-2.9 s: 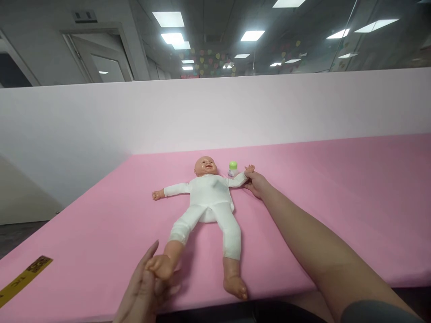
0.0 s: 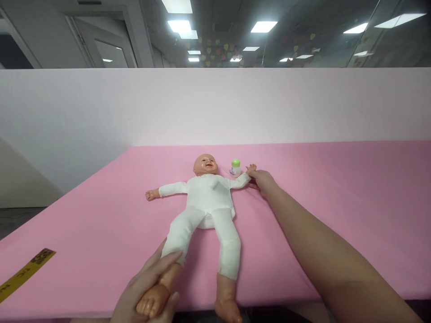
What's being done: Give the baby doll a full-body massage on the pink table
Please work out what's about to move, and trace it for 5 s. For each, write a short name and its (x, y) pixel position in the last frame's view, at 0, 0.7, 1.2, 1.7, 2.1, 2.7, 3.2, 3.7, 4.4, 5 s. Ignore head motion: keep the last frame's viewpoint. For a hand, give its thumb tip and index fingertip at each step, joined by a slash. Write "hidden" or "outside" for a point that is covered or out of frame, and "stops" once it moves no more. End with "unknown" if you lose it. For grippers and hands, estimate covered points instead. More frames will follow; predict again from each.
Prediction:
left hand: (178, 281)/(180, 250) (195, 220)/(193, 199) (174, 258)/(175, 230) (172, 276)/(176, 246) (187, 226)/(188, 204) (193, 219)/(194, 200) (174, 288)/(176, 259) (177, 271)/(176, 243) (196, 219)/(193, 199) (175, 289)/(177, 256)
right hand: (247, 172)/(249, 173) (220, 193)/(211, 190) (242, 171)/(245, 165) (246, 173)/(250, 171) (225, 181)/(226, 171) (217, 191)/(209, 185) (243, 173)/(245, 172) unknown

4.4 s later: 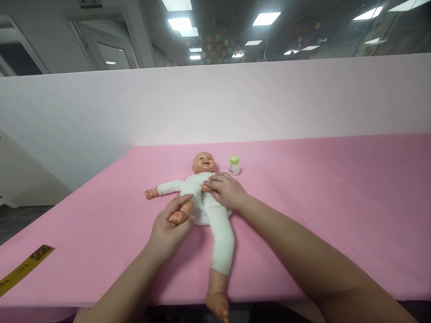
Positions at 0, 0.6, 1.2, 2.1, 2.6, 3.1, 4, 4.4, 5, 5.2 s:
left hand: (193, 216)/(190, 196) (170, 282)/(173, 251) (177, 255)/(177, 227) (185, 233)/(185, 210) (172, 288)/(178, 258) (179, 248)/(181, 219) (184, 244)/(186, 219) (177, 290)/(183, 260) (188, 237)/(195, 214) (195, 220)/(199, 199)
right hand: (211, 189)/(203, 185) (243, 169)/(251, 164) (239, 168)/(247, 155) (217, 184)/(212, 177) (247, 173)/(253, 170) (227, 173)/(229, 162) (238, 167)/(245, 158) (250, 175)/(258, 169) (219, 184)/(216, 171) (215, 188)/(207, 186)

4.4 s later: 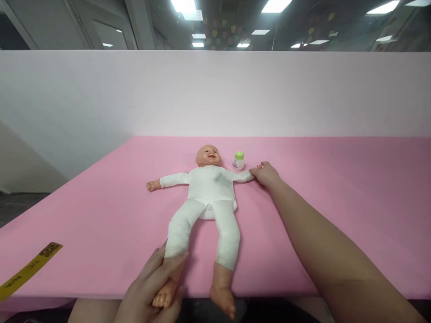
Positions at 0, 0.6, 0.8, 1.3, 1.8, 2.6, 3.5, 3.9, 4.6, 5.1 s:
left hand: (181, 284)/(186, 255) (192, 233)/(199, 209) (199, 215)/(203, 194) (190, 235)/(195, 212) (180, 280)/(192, 248) (172, 165)/(168, 161) (170, 173)/(162, 169) (185, 169)/(183, 167) (202, 180)/(206, 168) (184, 167)/(183, 168)
right hand: (253, 171)/(261, 165) (222, 179)/(219, 165) (218, 183)/(210, 181) (230, 172)/(227, 164) (257, 170)/(264, 160) (226, 307)/(228, 239) (236, 290)/(240, 246) (234, 238)/(241, 211) (221, 202)/(222, 184) (235, 241)/(233, 216)

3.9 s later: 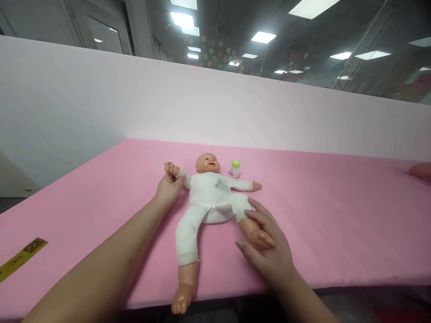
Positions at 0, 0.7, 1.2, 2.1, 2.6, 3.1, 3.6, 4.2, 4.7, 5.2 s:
left hand: (185, 175)/(181, 173) (201, 186)/(205, 175) (183, 173)/(181, 174) (198, 184)/(204, 174) (199, 187)/(206, 178) (183, 176)/(181, 172) (187, 177)/(184, 174) (203, 189)/(213, 177) (197, 184)/(202, 171) unknown
right hand: (238, 239)/(244, 215) (223, 207)/(224, 191) (237, 242)/(236, 219) (234, 230)/(232, 208) (224, 213)/(224, 193) (245, 273)/(240, 251) (240, 277)/(234, 257) (226, 214)/(227, 199) (231, 229)/(231, 211) (244, 283)/(236, 263)

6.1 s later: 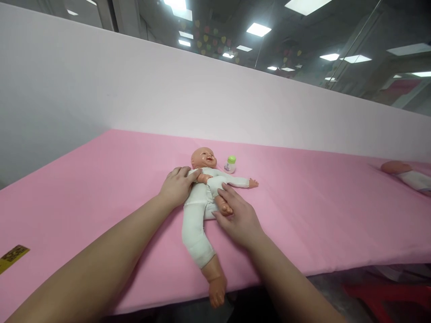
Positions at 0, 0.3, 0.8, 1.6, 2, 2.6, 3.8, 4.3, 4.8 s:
left hand: (193, 182)/(200, 171) (189, 175)/(190, 161) (173, 168)/(169, 167) (191, 180)/(199, 170) (192, 181)/(199, 172) unknown
right hand: (219, 211)/(218, 189) (227, 225)/(227, 202) (242, 275)/(233, 253) (231, 226)/(228, 208) (221, 217)/(220, 198) (241, 274)/(229, 254) (218, 209)/(215, 194) (239, 264)/(231, 248) (237, 262)/(228, 246)

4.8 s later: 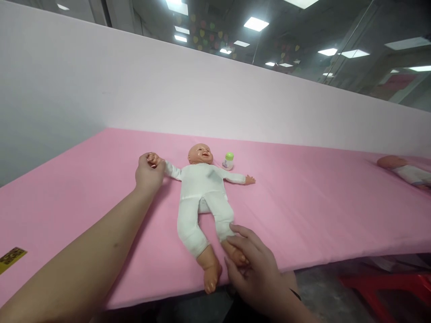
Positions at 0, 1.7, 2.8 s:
right hand: (234, 256)/(225, 241) (238, 265)/(226, 247) unknown

